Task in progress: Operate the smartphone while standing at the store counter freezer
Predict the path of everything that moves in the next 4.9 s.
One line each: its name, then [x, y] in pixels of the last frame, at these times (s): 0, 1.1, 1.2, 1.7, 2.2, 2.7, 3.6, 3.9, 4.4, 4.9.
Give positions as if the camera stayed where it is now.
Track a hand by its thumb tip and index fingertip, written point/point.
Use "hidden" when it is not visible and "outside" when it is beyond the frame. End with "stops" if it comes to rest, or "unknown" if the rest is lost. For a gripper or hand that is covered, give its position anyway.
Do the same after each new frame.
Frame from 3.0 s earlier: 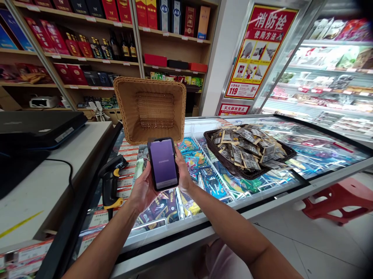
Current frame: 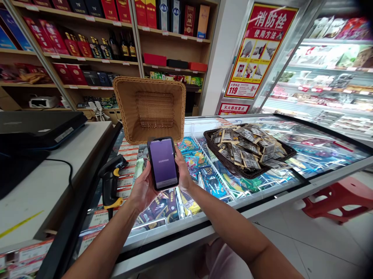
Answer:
black smartphone: [163, 164] [163, 163] [163, 163] [163, 163] [163, 163] [163, 163] [163, 164] [163, 164] [166, 164] [173, 169]
left hand: [151, 163]/[164, 159] [151, 162]/[165, 160] [151, 162]/[165, 159] [151, 163]/[165, 160] [151, 163]/[165, 160] [151, 162]/[165, 159] [151, 162]/[165, 159] [151, 162]/[165, 159] [154, 163]/[166, 160] [162, 166]/[170, 165]
right hand: [176, 156]/[168, 146] [176, 156]/[169, 146] [176, 156]/[168, 146] [176, 156]/[168, 146] [176, 156]/[168, 146] [175, 156]/[168, 146] [176, 156]/[167, 146] [175, 156]/[167, 147] [174, 154]/[169, 149] [187, 144]/[178, 159]

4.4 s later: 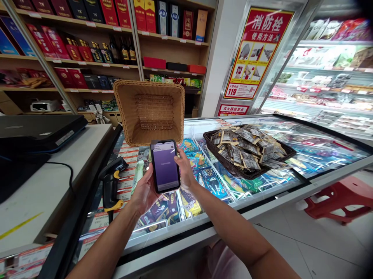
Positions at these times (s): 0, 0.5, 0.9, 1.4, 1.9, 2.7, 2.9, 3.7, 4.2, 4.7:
black smartphone: [166, 166] [172, 170] [160, 163] stops
left hand: [154, 165]/[166, 162] [162, 168]/[170, 166] [149, 163]/[161, 159] stops
right hand: [174, 155]/[169, 151] [186, 146]/[177, 160] [162, 164]/[163, 156] [162, 165]/[164, 155] [162, 165]/[164, 156] [169, 160]/[164, 155] [163, 164]/[167, 154] [163, 169]/[165, 156] [161, 169]/[164, 154] [165, 170]/[165, 155]

